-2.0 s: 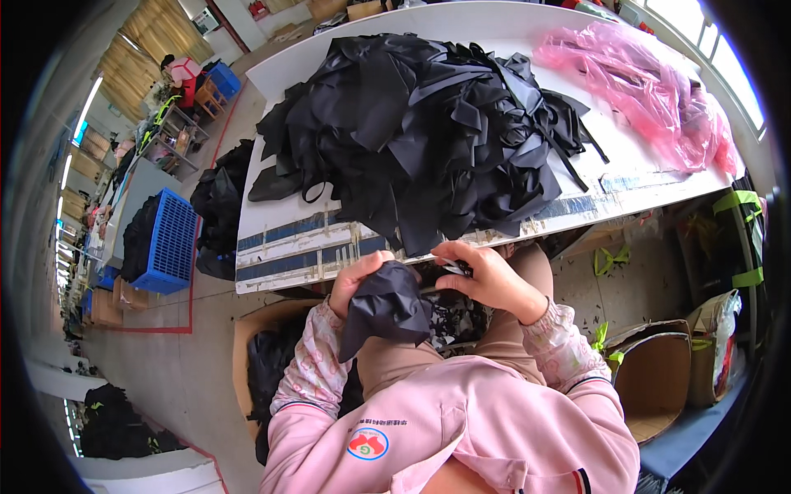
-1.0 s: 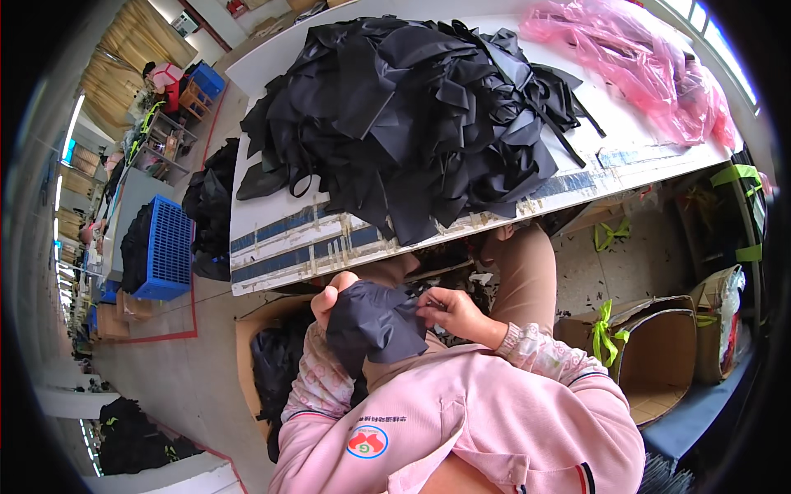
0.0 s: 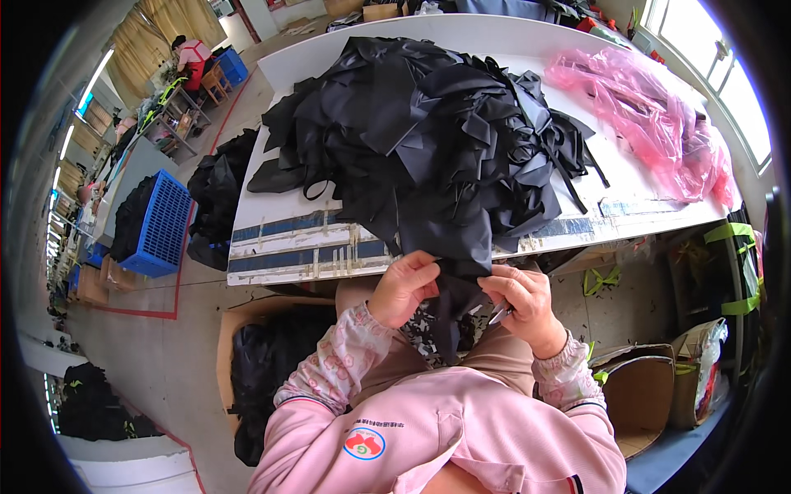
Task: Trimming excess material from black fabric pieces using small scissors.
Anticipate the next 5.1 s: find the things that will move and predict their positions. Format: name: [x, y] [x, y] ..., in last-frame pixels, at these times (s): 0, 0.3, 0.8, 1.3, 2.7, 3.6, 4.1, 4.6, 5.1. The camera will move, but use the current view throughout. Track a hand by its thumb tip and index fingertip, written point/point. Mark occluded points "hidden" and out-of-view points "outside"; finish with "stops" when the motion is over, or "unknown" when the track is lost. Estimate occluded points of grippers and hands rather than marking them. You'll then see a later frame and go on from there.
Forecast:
small metal thread scissors: [499, 314] [511, 276] [518, 253] [512, 264] [472, 285] [474, 295] [477, 288] [479, 271] [464, 281]
black fabric piece: [455, 269] [429, 256] [445, 261] [456, 283] [449, 274] [445, 312] [449, 300] [451, 313] [438, 277]
left hand: [435, 270]/[437, 264] [408, 263]/[412, 254] [399, 293]/[419, 275] [438, 294]/[446, 281] [435, 292]/[417, 256] [433, 290]/[436, 281] [444, 312]/[445, 295] [443, 309]/[442, 299] [428, 293]/[426, 284]
right hand: [498, 299]/[487, 281] [485, 277]/[493, 254] [487, 261]/[488, 246] [480, 279]/[482, 255] [456, 287]/[461, 275] [451, 301]/[460, 289] [456, 290]/[466, 287] [453, 289]/[451, 277] [456, 302]/[464, 293]

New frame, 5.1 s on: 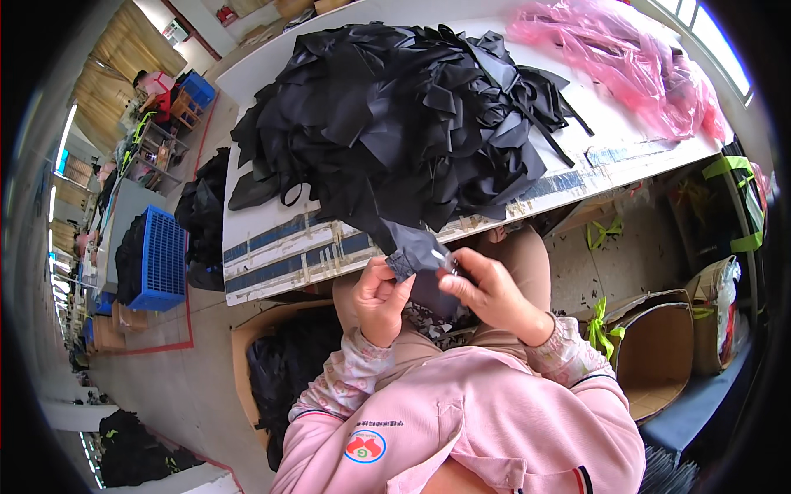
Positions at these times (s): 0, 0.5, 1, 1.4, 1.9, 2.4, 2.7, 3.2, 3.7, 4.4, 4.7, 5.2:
small metal thread scissors: [447, 262] [434, 287] [433, 285] [436, 285] [438, 286] [444, 284] [447, 290] [448, 298] [462, 303] [458, 320] [451, 322] [448, 326]
black fabric piece: [420, 262] [414, 255] [413, 254] [415, 255] [418, 256] [432, 266] [438, 289] [445, 304] [446, 315] [441, 343] [439, 348] [439, 353]
left hand: [412, 280]/[408, 272] [418, 286]/[415, 278] [423, 290]/[416, 286] [424, 289]/[420, 282] [431, 296]/[420, 289] [425, 293]/[424, 284] [426, 303]/[427, 293] [433, 316]/[436, 307] [427, 321]/[432, 313] [421, 331]/[429, 329] [422, 338]/[430, 337] [426, 345]/[428, 340]
right hand: [441, 285]/[451, 274] [426, 302]/[435, 305] [424, 301]/[440, 294] [429, 300]/[445, 297] [429, 303]/[448, 297] [439, 302]/[459, 300] [446, 309]/[470, 301] [449, 316]/[473, 303] [462, 320]/[478, 308] [461, 341]/[479, 316] [459, 342]/[477, 321] [457, 347]/[475, 328]

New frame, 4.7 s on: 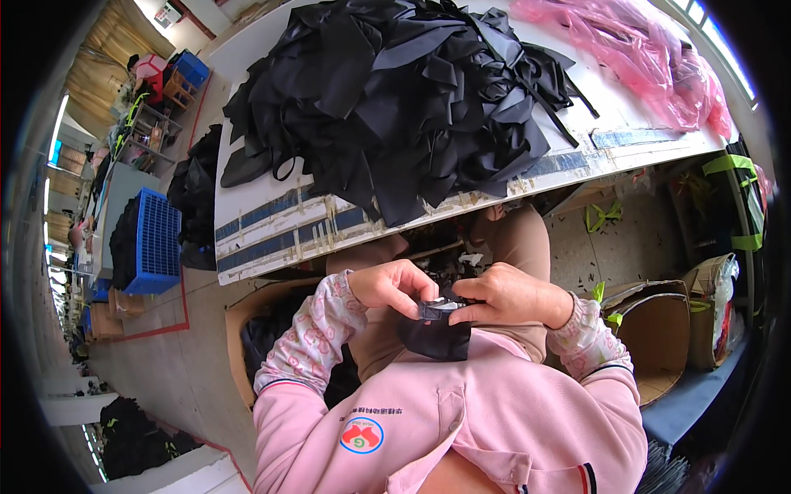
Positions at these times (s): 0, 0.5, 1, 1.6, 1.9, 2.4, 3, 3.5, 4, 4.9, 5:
small metal thread scissors: [447, 303] [445, 307] [457, 275] [452, 270] [449, 274] [465, 263] [448, 264] [459, 261] [473, 250] [469, 277] [471, 274]
black fabric piece: [435, 330] [434, 336] [437, 280] [437, 270] [436, 268] [394, 269] hidden hidden hidden hidden hidden
black fabric piece: [345, 69] [345, 69] [345, 69] [345, 69] [345, 69] [345, 69] [345, 69] [345, 69] [335, 98] [342, 238] [344, 240]
left hand: [417, 319]/[425, 318] [421, 327]/[424, 321] [429, 271]/[431, 263] [432, 274]/[431, 270] [434, 281]/[434, 274] [388, 272]/[382, 268] [332, 376]/[322, 377] [345, 137]/[328, 113] [365, 186]/[358, 183] [437, 255]/[439, 222] [445, 257]/[450, 226]
right hand: [456, 324]/[475, 303] [454, 329]/[473, 310] [454, 296]/[482, 280] [450, 293]/[479, 280] [446, 293]/[471, 278] [463, 282]/[484, 270] [446, 278]/[457, 262] [452, 269]/[460, 259] [457, 250]/[459, 248] [481, 268]/[449, 241] [485, 264]/[452, 237]

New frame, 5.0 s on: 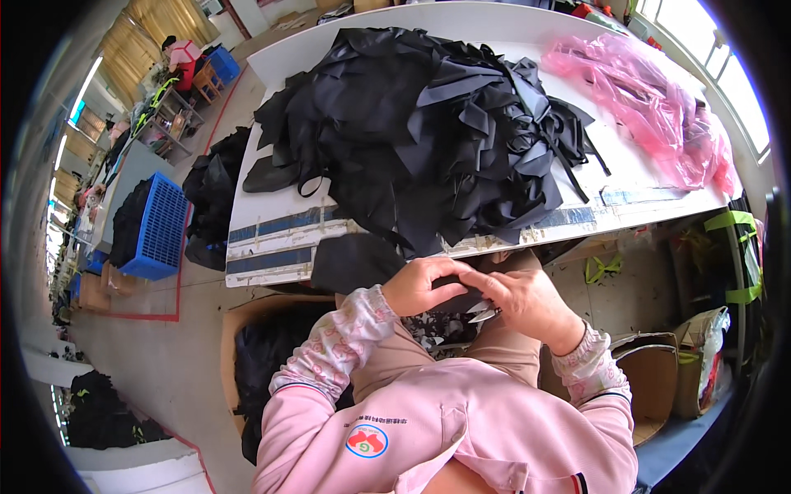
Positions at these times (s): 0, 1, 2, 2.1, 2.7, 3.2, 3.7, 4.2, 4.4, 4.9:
small metal thread scissors: [483, 311] [544, 267] [533, 274] [534, 275] [488, 287] [494, 287] [488, 284] [503, 249] [482, 267] [461, 292]
black fabric piece: [377, 267] [482, 279] [473, 284] [475, 283] [474, 284] [478, 312] [475, 313] [468, 309] [466, 266] [460, 260]
left hand: [460, 294]/[468, 265] [431, 272]/[430, 263] [429, 274]/[428, 256] [429, 273]/[428, 258] [443, 283]/[444, 271] [447, 292]/[450, 281] [450, 306]/[450, 296] [448, 302]/[448, 294] [452, 300]/[454, 294] [433, 283]/[431, 272]
right hand: [497, 304]/[472, 276] [512, 271]/[523, 249] [513, 276]/[519, 273] [516, 274]/[524, 269] [467, 289]/[476, 277] [465, 292]/[474, 287] [464, 291]/[475, 288] [483, 264]/[492, 242] [458, 279]/[475, 249] [452, 311]/[459, 315]

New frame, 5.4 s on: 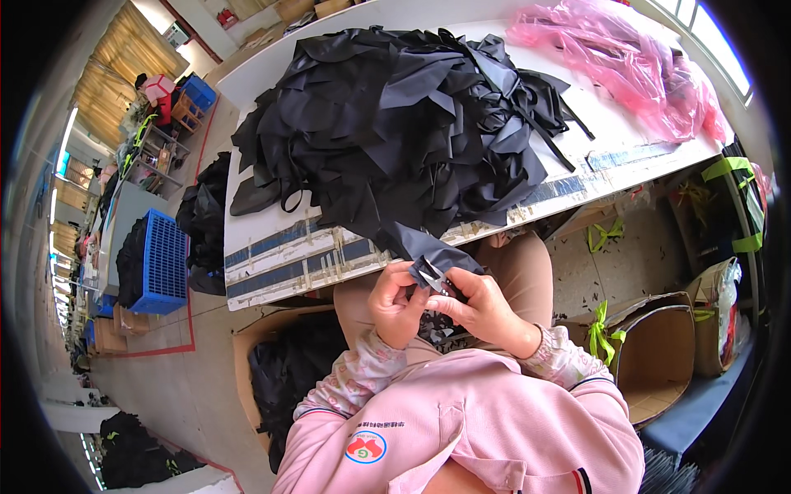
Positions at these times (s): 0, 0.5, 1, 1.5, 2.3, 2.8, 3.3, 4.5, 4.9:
small metal thread scissors: [439, 287] [441, 283] [451, 283] [455, 286] [461, 293] [461, 306] [452, 317] [451, 322] [476, 275]
black fabric piece: [431, 257] [431, 255] [444, 265] [446, 277] [456, 309] [446, 334] [444, 346] [447, 350] [420, 312]
left hand: [428, 287]/[423, 279] [431, 291]/[426, 284] [431, 295]/[428, 286] [430, 297]/[430, 288] [434, 310]/[437, 302] [424, 318]/[426, 316] [422, 331]/[428, 331] [426, 334]/[436, 334] [417, 287]/[416, 280]
right hand: [430, 304]/[450, 298] [434, 301]/[456, 301] [446, 302]/[467, 309] [452, 309]/[476, 300] [461, 313]/[475, 303] [461, 331]/[475, 309] [458, 340]/[464, 317] [458, 342]/[467, 323] [469, 297]/[492, 289]

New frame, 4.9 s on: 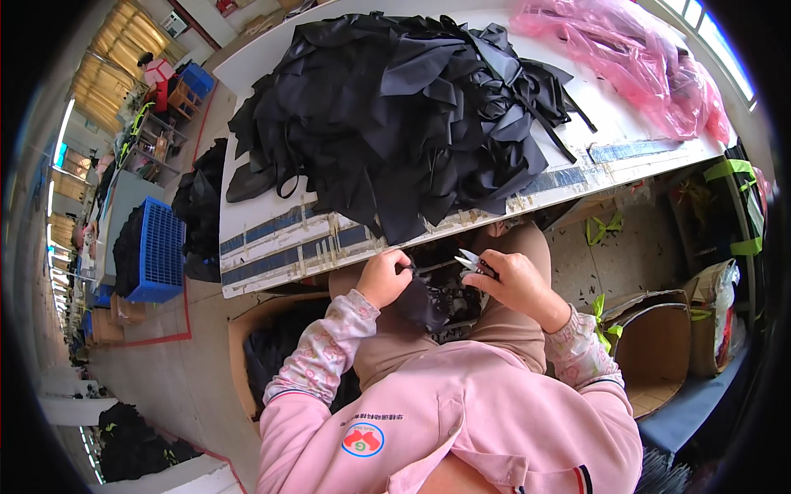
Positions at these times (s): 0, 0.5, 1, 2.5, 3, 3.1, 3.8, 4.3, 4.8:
small metal thread scissors: [473, 263] [460, 259] [449, 280] [471, 236] [436, 246] [414, 259] [375, 294] [381, 283] [416, 105]
black fabric piece: [415, 300] [444, 296] [439, 300] [411, 301] [375, 300] [374, 302] [379, 304] [377, 298] hidden
left hand: [413, 274]/[412, 267] [427, 282]/[430, 277] [431, 284]/[432, 276] [395, 303]/[396, 294] [349, 300]/[348, 288] [350, 301]/[348, 290] [367, 301]/[365, 295] [351, 296]/[346, 293] [340, 409]/[333, 408]
right hand: [466, 286]/[489, 278] [453, 278]/[470, 276] [447, 301]/[466, 292] [454, 245]/[458, 246] [426, 259]/[438, 254] [410, 276]/[420, 263] [378, 311]/[398, 293] [381, 301]/[400, 283] [420, 115]/[420, 92]

